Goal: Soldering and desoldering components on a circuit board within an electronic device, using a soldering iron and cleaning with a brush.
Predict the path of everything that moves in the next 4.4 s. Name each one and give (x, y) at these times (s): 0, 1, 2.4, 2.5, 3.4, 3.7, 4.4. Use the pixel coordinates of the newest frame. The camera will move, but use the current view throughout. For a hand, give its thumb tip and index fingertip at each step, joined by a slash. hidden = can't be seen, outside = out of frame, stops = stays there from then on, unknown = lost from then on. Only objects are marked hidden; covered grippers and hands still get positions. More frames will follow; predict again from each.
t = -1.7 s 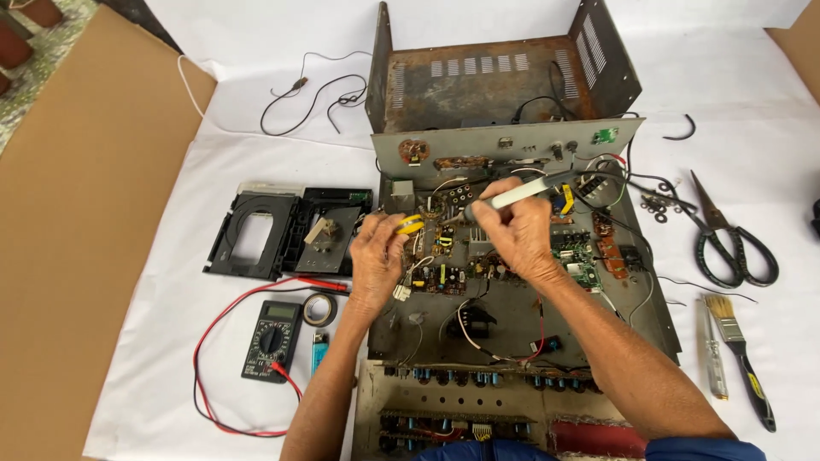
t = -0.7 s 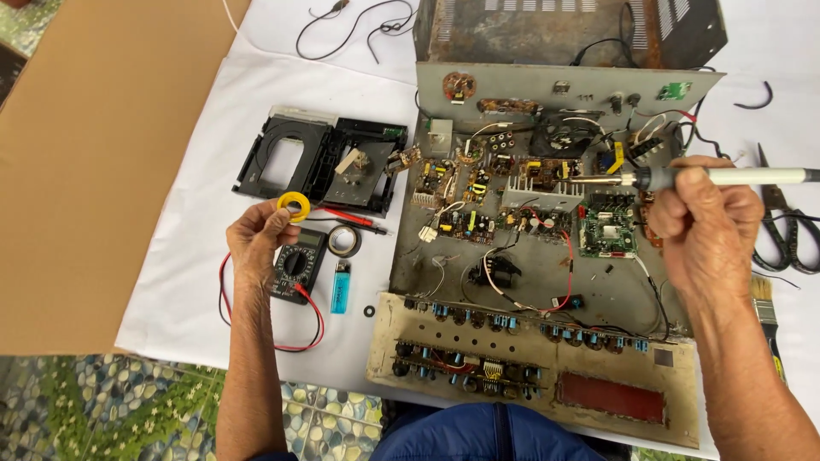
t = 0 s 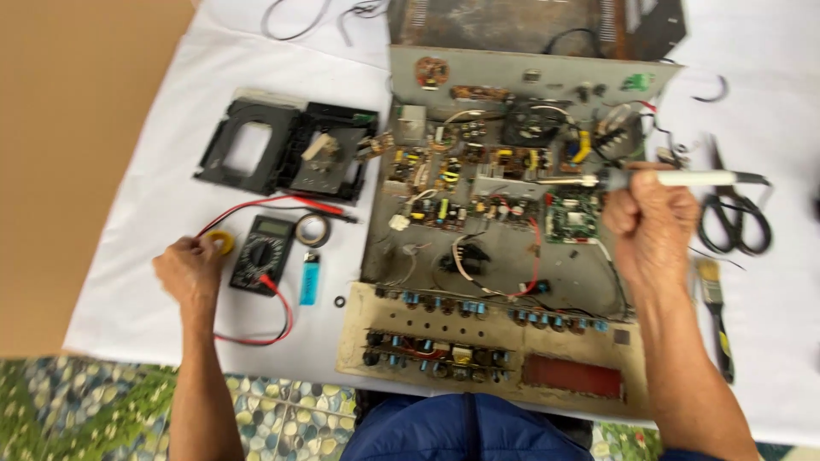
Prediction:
white and grey soldering iron: (656, 179) outside (744, 188) (740, 186) (708, 186) stops
yellow solder spool: (219, 242) hidden (258, 252) (258, 252) hidden hidden hidden
left hand: (209, 241)/(206, 246) (281, 204)/(280, 202) (363, 205)/(362, 201) stops
right hand: (640, 175)/(632, 176) outside (747, 183)/(729, 179) (733, 181)/(727, 189) (699, 182)/(688, 187) (698, 185)/(686, 188) (688, 189)/(674, 194)

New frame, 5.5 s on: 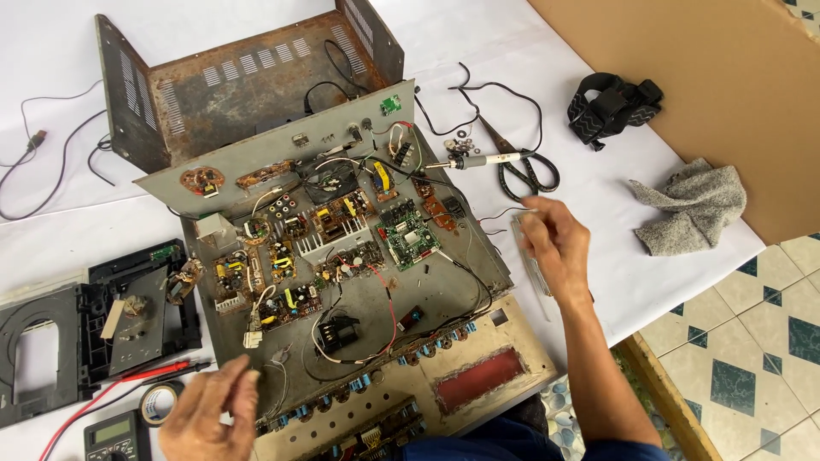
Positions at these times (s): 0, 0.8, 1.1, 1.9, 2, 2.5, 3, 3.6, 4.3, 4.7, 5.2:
white and grey soldering iron: (486, 160) (486, 160) (486, 160) (492, 161) (493, 162) (501, 144) (486, 174) (466, 190) (467, 179) (473, 184) (461, 181)
left hand: (255, 377)/(248, 361) (332, 404)/(327, 379) (331, 407)/(327, 379) (323, 403)/(315, 380) (323, 403)/(315, 380) (325, 391)/(315, 360) (451, 181)/(440, 161) (460, 215)/(460, 208) (464, 202)/(468, 201) (471, 206)/(481, 213) (466, 205)/(477, 209)
right hand: (530, 215)/(526, 206) (533, 279)/(553, 254) (539, 210)/(547, 188) (502, 161)/(494, 157) (498, 163)/(494, 158) (504, 126)/(506, 130) (484, 169)/(490, 165) (493, 169)/(493, 152) (521, 166)/(523, 158) (510, 177)/(505, 175) (516, 177)/(506, 169)

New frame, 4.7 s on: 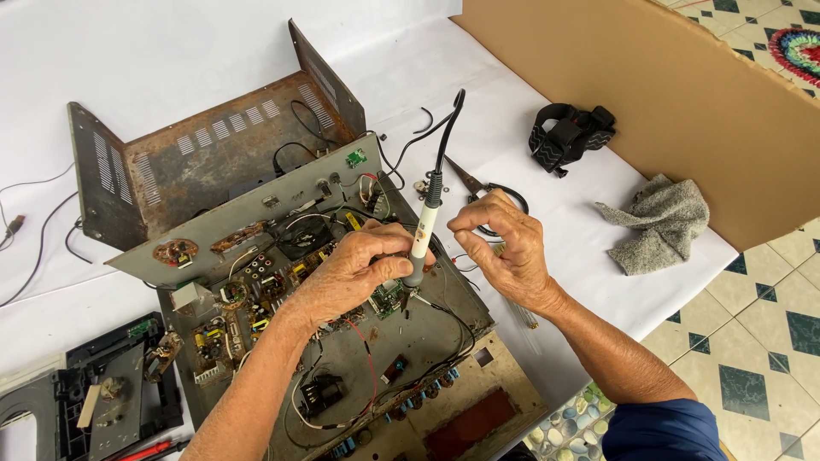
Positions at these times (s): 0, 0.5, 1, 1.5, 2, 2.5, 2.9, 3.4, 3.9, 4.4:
white and grey soldering iron: (422, 238) (410, 237) (427, 229) (433, 225) (409, 218) (408, 222) (412, 228) (421, 226) (432, 218) (434, 218)
left hand: (420, 262)/(434, 266) (415, 261)/(430, 262) (434, 258)/(429, 246) (439, 252)/(430, 244) (417, 247)/(429, 238) (413, 249)/(432, 236) (411, 254)/(434, 242) (424, 249)/(442, 235) (433, 243)/(435, 231) (435, 243)/(432, 232)
right hand: (457, 228)/(452, 226) (463, 227)/(454, 219) (487, 217)/(489, 232) (473, 230)/(470, 231) (453, 237)/(445, 231) (444, 233)/(434, 218) (421, 262)/(416, 222) (420, 258)/(421, 224) (430, 242)/(435, 219) (433, 241)/(434, 222)

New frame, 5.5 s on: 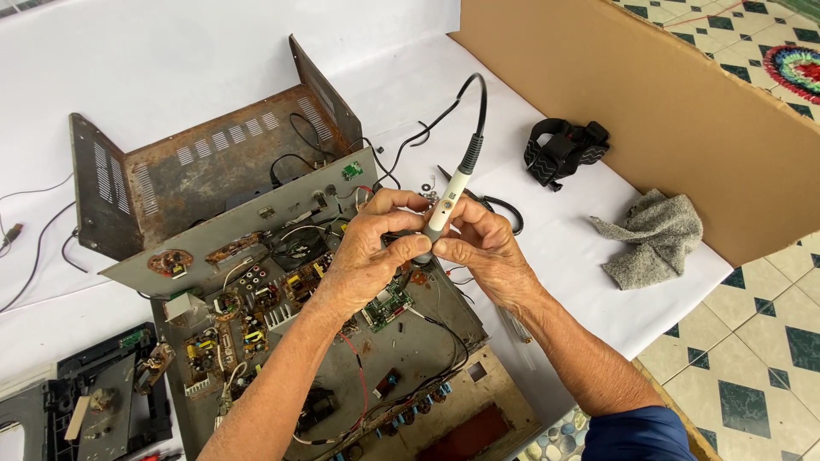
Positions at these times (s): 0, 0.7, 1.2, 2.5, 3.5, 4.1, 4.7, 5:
white and grey soldering iron: (441, 215) (439, 176) (459, 168) (462, 207) (460, 215) (462, 214) (455, 218) (455, 218)
left hand: (436, 237)/(439, 230) (427, 209)/(441, 203) (438, 195)/(441, 192) (448, 214)/(442, 211) (443, 219)/(437, 214) (446, 221)/(438, 214) (438, 207)/(430, 205) (413, 268)/(405, 253)
right hand: (431, 246)/(435, 230) (420, 216)/(432, 199) (443, 198)/(454, 190) (535, 149)/(536, 145) (516, 175)/(512, 171) (509, 179)/(508, 175) (512, 182)/(520, 169) (514, 238)/(518, 222)

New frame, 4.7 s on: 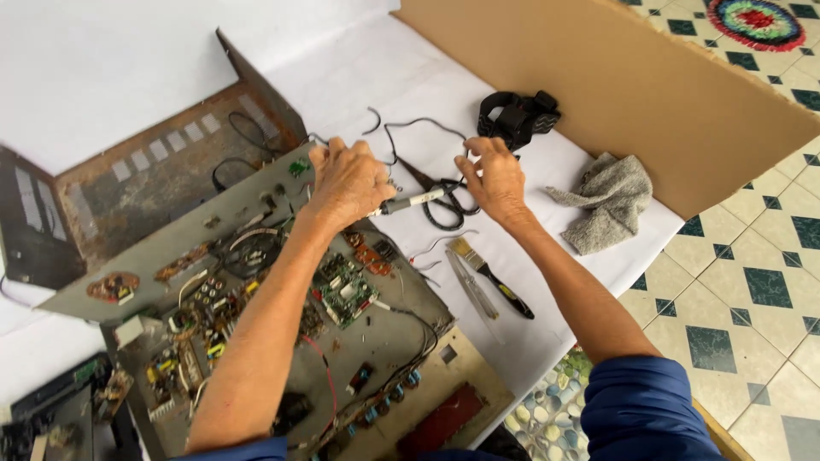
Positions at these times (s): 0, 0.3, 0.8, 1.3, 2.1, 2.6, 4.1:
left hand: (385, 194)/(378, 193) (357, 261)/(347, 246) (256, 454)/(236, 424) outside outside/(222, 456) (205, 442)/(192, 422) (210, 428)/(181, 397)
right hand: (459, 159)/(466, 146) (458, 217)/(461, 201) (427, 321)/(427, 297) (323, 340)/(304, 330) (267, 307)/(265, 307) (265, 311)/(254, 311) (245, 333)/(199, 338)

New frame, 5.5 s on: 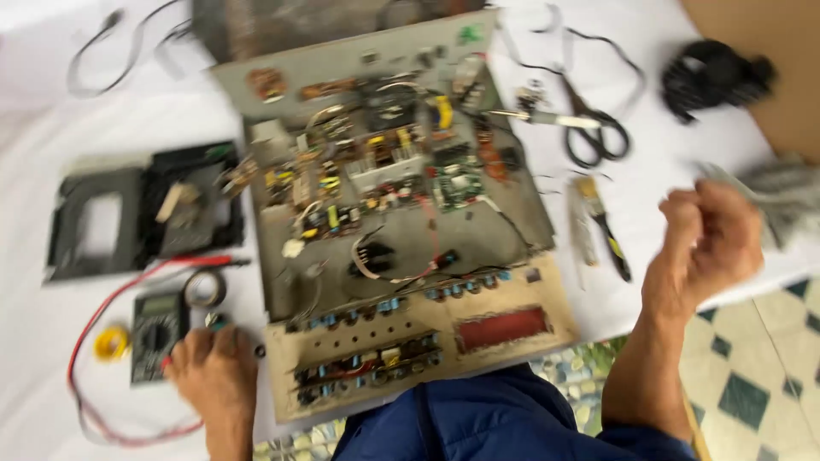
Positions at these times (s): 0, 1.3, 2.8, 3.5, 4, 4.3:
blue lighter: (215, 325) (229, 306) (412, 200) (409, 184) (396, 160) (385, 143)
translucent glue stick: (575, 238) (594, 217) (525, 113) (520, 93) (543, 98) (544, 96)
left hand: (231, 334)/(235, 340) (238, 316)/(211, 301) (414, 205)/(425, 213) (385, 152)/(426, 181) (367, 141)/(408, 144) (354, 129)/(400, 130)
right hand: (687, 200)/(686, 197) (612, 241)/(614, 251) (533, 106)/(515, 112) (533, 80)/(512, 90) (550, 89)/(533, 94) (554, 91)/(537, 95)

